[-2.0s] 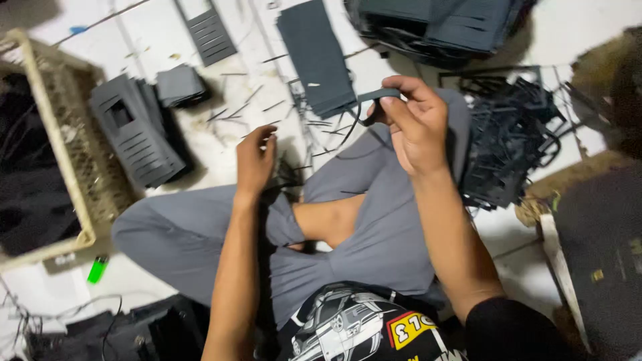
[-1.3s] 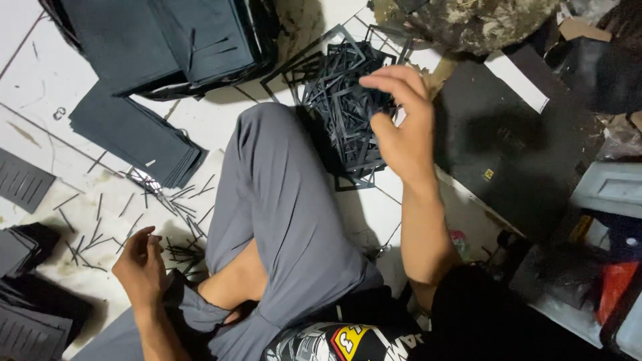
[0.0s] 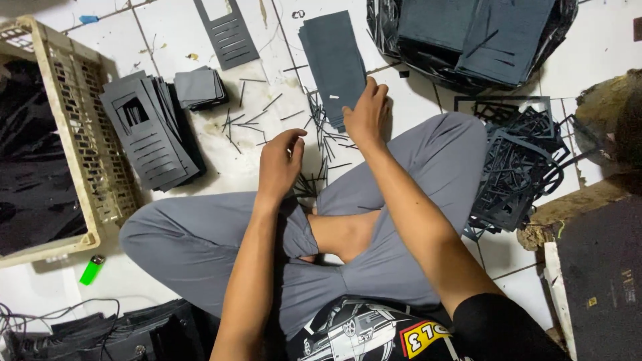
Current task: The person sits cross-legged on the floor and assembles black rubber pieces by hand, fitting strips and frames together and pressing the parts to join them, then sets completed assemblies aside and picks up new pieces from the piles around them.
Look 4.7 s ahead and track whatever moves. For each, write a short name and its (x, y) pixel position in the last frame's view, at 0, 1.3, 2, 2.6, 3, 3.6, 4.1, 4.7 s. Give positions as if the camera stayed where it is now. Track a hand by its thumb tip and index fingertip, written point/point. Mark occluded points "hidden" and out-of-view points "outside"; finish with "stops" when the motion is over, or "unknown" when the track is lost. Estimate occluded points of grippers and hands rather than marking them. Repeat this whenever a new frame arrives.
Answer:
dark rubber panel with window and slots: (334, 68) (295, 127) (304, 151) (292, 142) (300, 145) (281, 142) (273, 141) (283, 143)
small dark rubber rectangle: hidden hidden hidden hidden (308, 123) (317, 107) (322, 110) (306, 102)
left hand: (299, 142)/(306, 135) (265, 122)/(274, 129) (272, 127)/(274, 120) (256, 125)/(264, 124) (269, 124)/(270, 122) (258, 125)/(260, 121) (243, 129)/(243, 125) (260, 128)/(262, 125)
right hand: (345, 110)/(369, 80) (314, 147)/(312, 148) (338, 143)/(317, 136) (300, 132)/(299, 126) (317, 131)/(313, 129) (340, 95)/(324, 95) (324, 119)/(328, 97) (319, 108)/(323, 94)

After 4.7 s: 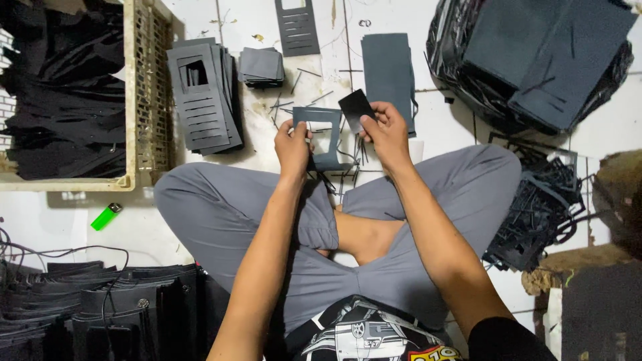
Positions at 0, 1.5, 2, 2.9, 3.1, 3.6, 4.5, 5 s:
dark rubber panel with window and slots: (321, 143) (344, 158) (352, 167) (351, 177) (353, 180) (338, 156) (312, 174) (327, 136)
small dark rubber rectangle: (356, 109) (265, 65) stops
thin dark rubber edge trim: hidden hidden hidden hidden (380, 145) (382, 130) (382, 128) (381, 134)
left hand: (302, 124)/(303, 122) (358, 149)/(345, 157) (361, 165)/(349, 173) (357, 157)/(348, 165) (366, 171)/(355, 174) (318, 121)/(330, 127) (260, 117)/(272, 145) (252, 120)/(294, 102)
right hand: (364, 118)/(369, 107) (363, 151)/(363, 146) (377, 139)/(372, 140) (357, 153)/(357, 147) (366, 143)/(363, 143) (398, 128)/(390, 131) (357, 151)/(356, 158) (363, 134)/(372, 148)

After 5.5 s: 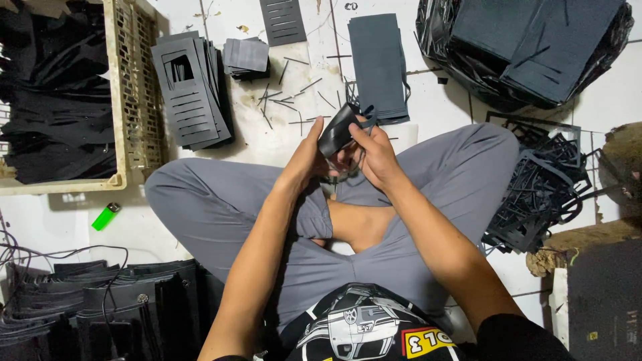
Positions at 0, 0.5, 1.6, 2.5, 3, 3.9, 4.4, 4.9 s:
dark rubber panel with window and slots: (338, 133) (322, 123) (350, 140) (337, 121) (335, 135) (338, 136) (337, 137) (335, 140)
thin dark rubber edge trim: (367, 114) (355, 119) (360, 107) stops
left hand: (323, 114)/(336, 140) (334, 126)/(331, 128) (342, 163)/(345, 159) (339, 131)/(343, 129) (329, 126)/(331, 130) (335, 121)/(332, 119) (341, 128)/(337, 124) (333, 127)/(335, 134)
right hand: (347, 122)/(342, 120) (340, 134)/(339, 156) (361, 126)/(358, 120) (336, 133)/(346, 123) (348, 125)/(344, 129) (354, 120)/(347, 121) (344, 130)/(344, 129) (335, 141)/(338, 143)

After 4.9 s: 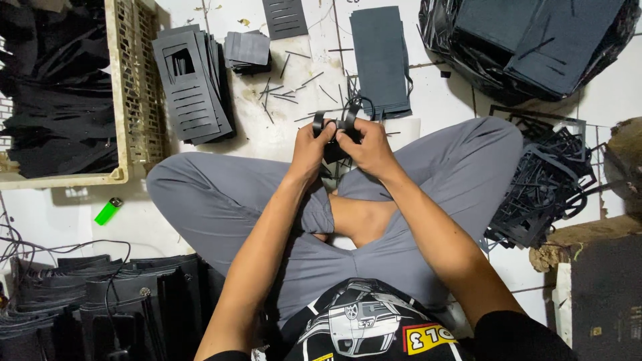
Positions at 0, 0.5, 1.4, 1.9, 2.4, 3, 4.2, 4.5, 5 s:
left hand: (334, 122)/(336, 130) (327, 115)/(331, 127) (335, 122)/(335, 130) (336, 119)/(333, 128) (333, 121)/(332, 127) (337, 123)/(336, 132) (336, 127)/(334, 135) (331, 122)/(335, 128) (323, 115)/(325, 121)
right hand: (336, 136)/(340, 138) (339, 127)/(352, 104) (339, 135)/(342, 138) (338, 130)/(342, 136) (343, 127)/(349, 135) (336, 140)/(344, 142) (338, 139)/(342, 143) (336, 137)/(337, 136) (341, 137)/(347, 117)

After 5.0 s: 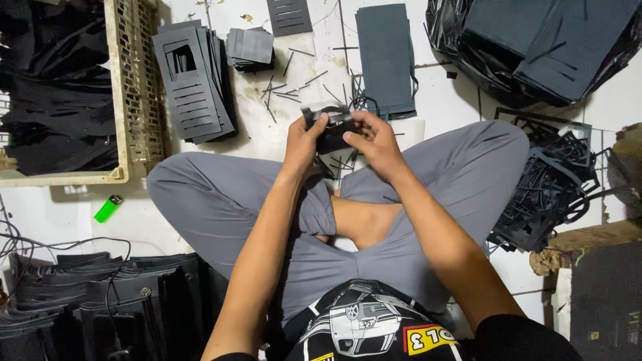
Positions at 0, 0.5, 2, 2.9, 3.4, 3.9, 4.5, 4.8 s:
left hand: (324, 115)/(326, 121) (320, 116)/(322, 119) (339, 119)/(333, 128) (328, 116)/(329, 128) (330, 116)/(330, 127) (332, 124)/(332, 124) (348, 135)/(343, 113) (346, 132)/(342, 111)
right hand: (342, 137)/(349, 117) (358, 115)/(358, 120) (346, 128)/(346, 132) (340, 129)/(339, 122) (335, 135)/(337, 132) (341, 128)/(343, 124) (351, 128)/(348, 131) (361, 116)/(358, 117)

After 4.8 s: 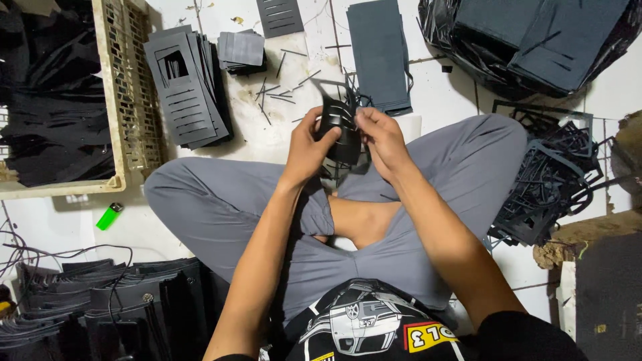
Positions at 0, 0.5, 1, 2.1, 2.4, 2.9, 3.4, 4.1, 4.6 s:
dark rubber panel with window and slots: (340, 125) (333, 131) (336, 125) (333, 125) (339, 128) (339, 123) (339, 115) (330, 119) (325, 123)
left hand: (342, 132)/(337, 111) (342, 134)/(333, 129) (322, 116)/(328, 119) (329, 119)/(329, 128) (321, 116)/(327, 130) (325, 117)/(332, 128) (327, 121)/(331, 125) (328, 113)/(331, 124) (335, 121)/(330, 129)
right hand: (356, 116)/(353, 117) (377, 105)/(375, 107) (339, 129)/(342, 126) (334, 138)/(336, 137) (347, 124)/(342, 120) (332, 131)/(335, 123) (340, 122)/(342, 124) (363, 110)/(361, 109) (354, 121)/(353, 119)

